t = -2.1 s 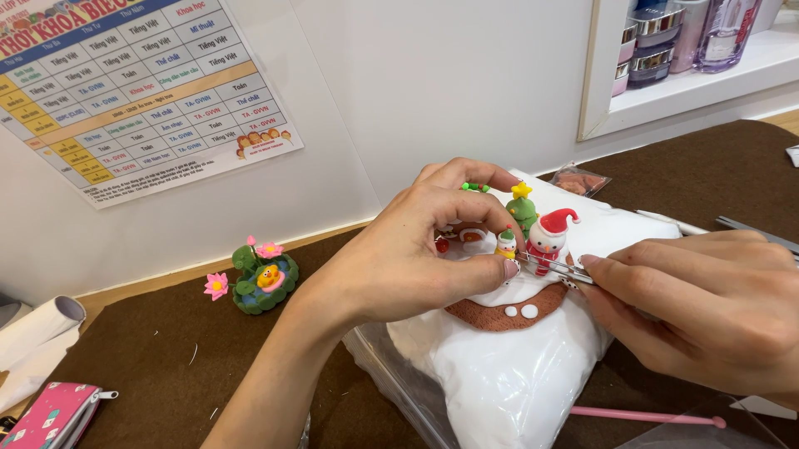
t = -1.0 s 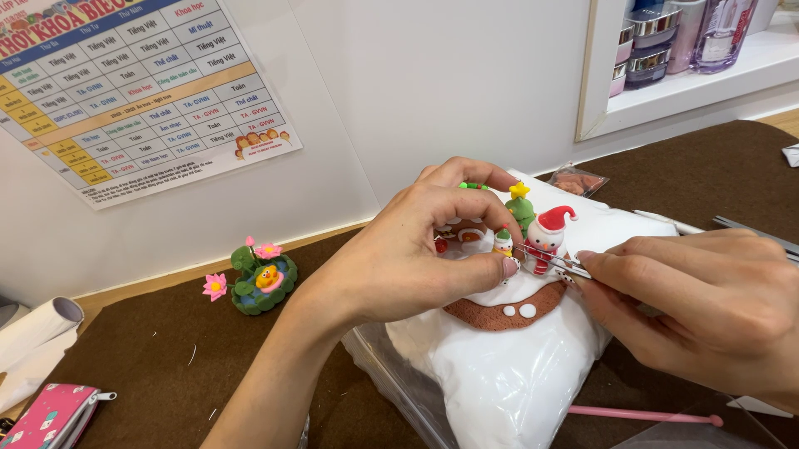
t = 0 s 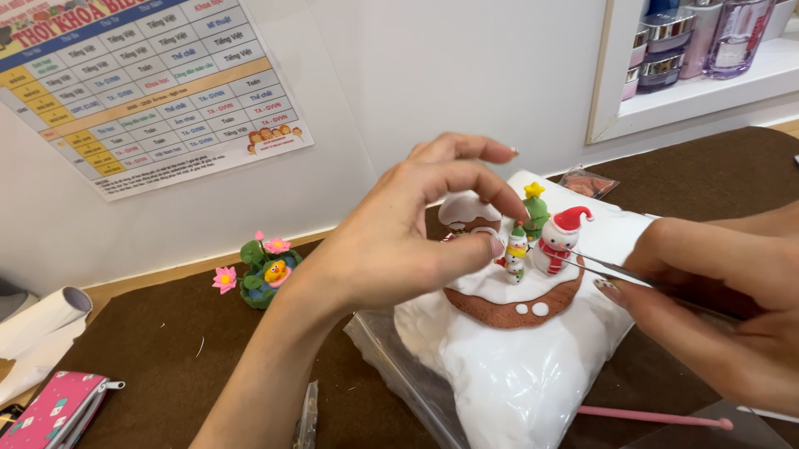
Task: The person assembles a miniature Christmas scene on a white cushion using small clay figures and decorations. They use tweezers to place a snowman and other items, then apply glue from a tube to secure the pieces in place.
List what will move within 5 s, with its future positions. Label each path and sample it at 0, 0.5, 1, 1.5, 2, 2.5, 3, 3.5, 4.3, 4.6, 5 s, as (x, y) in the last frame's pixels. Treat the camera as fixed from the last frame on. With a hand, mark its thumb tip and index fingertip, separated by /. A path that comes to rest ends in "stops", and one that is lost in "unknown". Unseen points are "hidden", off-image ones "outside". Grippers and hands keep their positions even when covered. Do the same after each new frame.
metal tweezers: (630, 277) (612, 302) (779, 361) (681, 292) (659, 292) (656, 289) (654, 291) (651, 290) (651, 294) (645, 303) (644, 296)
left hand: (483, 245)/(519, 229) (465, 231)/(456, 240) (460, 232)/(448, 258) (509, 272)/(505, 277) (514, 255)/(512, 271) (514, 257)/(508, 273) (510, 258)/(503, 273) stops
right hand: (601, 272)/(634, 280) (608, 319)/(661, 347) (765, 308)/(739, 334) (633, 297)/(624, 277) (599, 285)/(610, 287) (599, 277)/(608, 284) (592, 281)/(601, 282) (593, 278)/(603, 282) (587, 283)/(599, 284) (578, 292)/(594, 290) (585, 286)/(599, 288)

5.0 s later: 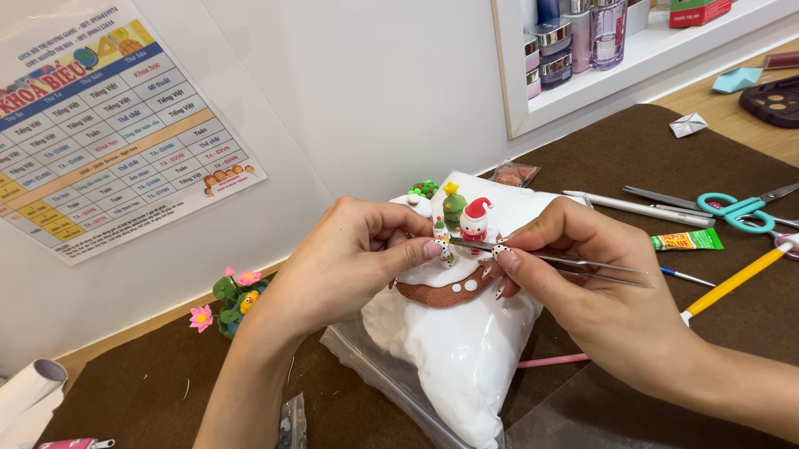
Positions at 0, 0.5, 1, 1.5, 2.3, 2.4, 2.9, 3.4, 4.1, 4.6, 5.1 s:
metal tweezers: (549, 258) (548, 259) (560, 268) (627, 238) (776, 232) (758, 243) (701, 306) (585, 321) (516, 295) stops
left hand: (439, 247)/(441, 263) (439, 248)/(442, 261) (441, 250)/(441, 263) (341, 190)/(340, 211) (408, 365)/(415, 362) outside/(474, 438) (434, 309)/(432, 286) (415, 230)/(414, 240) (435, 240)/(437, 229) (445, 251)/(446, 238) (460, 265)/(445, 242)
right hand: (505, 260)/(516, 259) (503, 260)/(515, 259) (510, 266)/(525, 266) (618, 256)/(624, 231) (740, 245)/(743, 261) (732, 255)/(791, 280) (686, 320)/(686, 315) (553, 310)/(610, 358) (488, 301)/(560, 327) (489, 282)/(547, 327) (488, 286)/(551, 320)

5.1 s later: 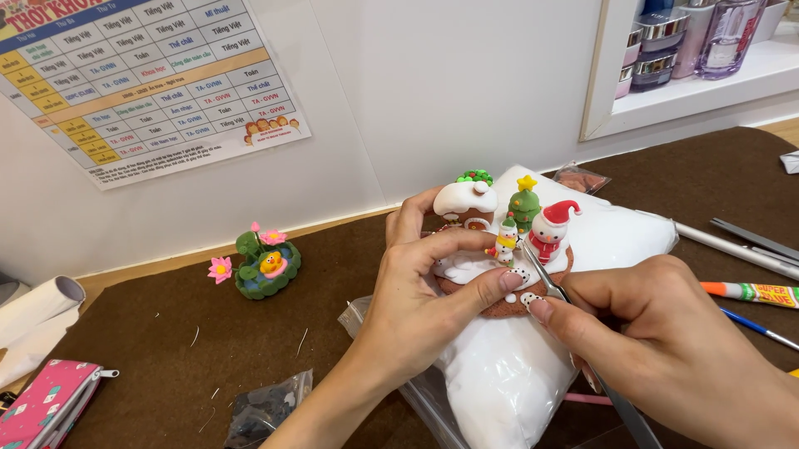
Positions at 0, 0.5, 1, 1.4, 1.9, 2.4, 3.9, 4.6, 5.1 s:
metal tweezers: (577, 327) (576, 329) (579, 332) (633, 407) outside stops
super glue tube: (764, 293) (764, 293) (764, 293) (764, 293) (764, 293) (773, 259) outside (651, 307) (662, 284)
orange glue cap: (713, 288) (713, 288) (713, 288) (713, 288) (713, 288) (721, 226) outside (418, 444) (418, 444)
left hand: (515, 276)/(501, 246) (486, 264)/(488, 247) (487, 260)/(490, 245) (478, 269)/(486, 238) (386, 259)/(368, 191) outside/(655, 435) outside (380, 387)/(371, 379) (545, 398)/(386, 255)
right hand: (536, 303)/(605, 357) (537, 307)/(608, 357) (540, 314)/(610, 357) (574, 434)/(647, 425) (778, 310)/(732, 279) outside/(786, 283) outside (691, 321)/(672, 369) (689, 290)/(656, 334)

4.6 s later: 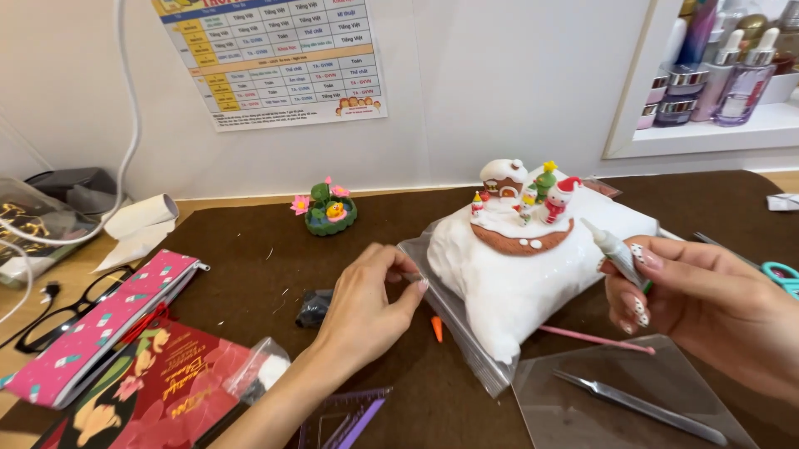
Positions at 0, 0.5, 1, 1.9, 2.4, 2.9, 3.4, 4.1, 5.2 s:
super glue tube: (619, 256) (631, 247) (641, 229) (770, 180) outside outside outside outside outside
clay Christmas scene on round brown base: (522, 218) (522, 218) (530, 192) (533, 195) outside hidden outside outside outside
left hand: (421, 285)/(415, 281) (536, 290)/(445, 193) (544, 225)/(474, 164) (560, 238)/(475, 124) unknown
right hand: (639, 258)/(623, 291) (648, 248)/(620, 278) (664, 232)/(625, 259) outside/(774, 222) outside outside outside outside outside

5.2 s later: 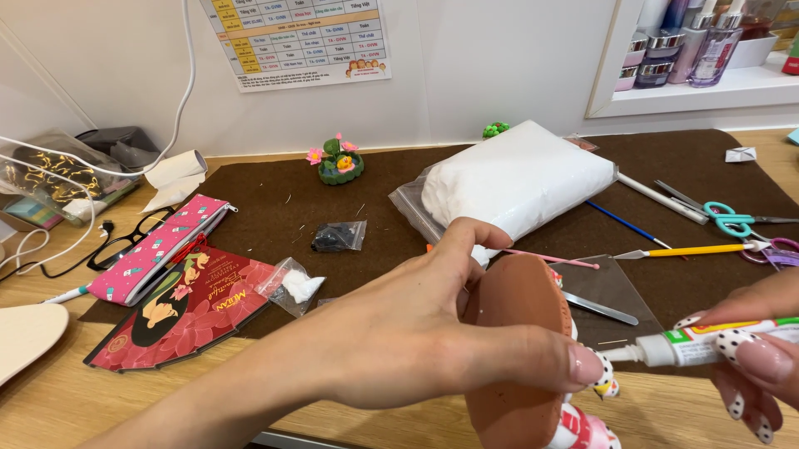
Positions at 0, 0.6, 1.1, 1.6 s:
super glue tube: (709, 343) (713, 339) (726, 333) (722, 332)
clay Christmas scene on round brown base: (531, 353) (528, 345) (546, 338) (548, 338)
left hand: (584, 369)/(518, 279) (583, 353)/(509, 243) (558, 329)/(533, 286) (566, 328)/(531, 290)
right hand: (747, 341)/(680, 324) (763, 337)/(706, 319) (792, 343)/(736, 312) (781, 339)/(727, 310)

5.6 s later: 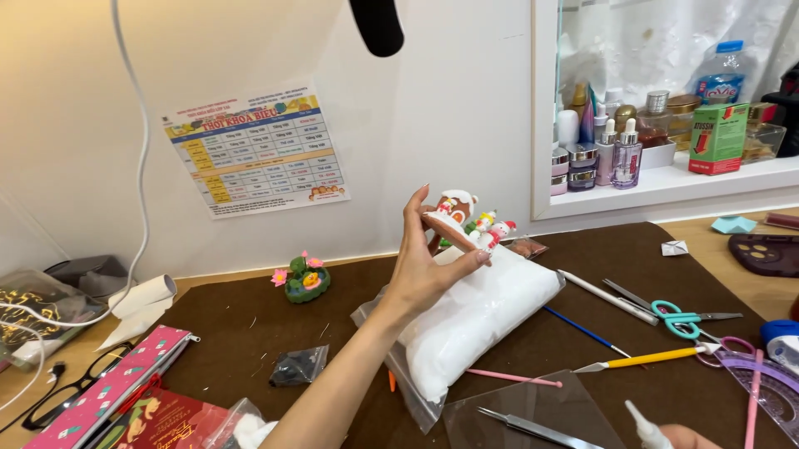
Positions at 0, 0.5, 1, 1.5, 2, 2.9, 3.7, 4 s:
super glue tube: hidden hidden hidden (647, 439) outside outside outside outside
orange glue cap: (392, 380) (392, 380) (392, 380) (392, 380) (392, 380) (392, 380) outside outside
clay Christmas scene on round brown base: (462, 229) (433, 273) (429, 289) stops
left hand: (483, 257)/(429, 187) (441, 312)/(383, 230) (414, 306)/(359, 244) (350, 362)/(349, 362) (347, 410)/(350, 407) outside outside outside

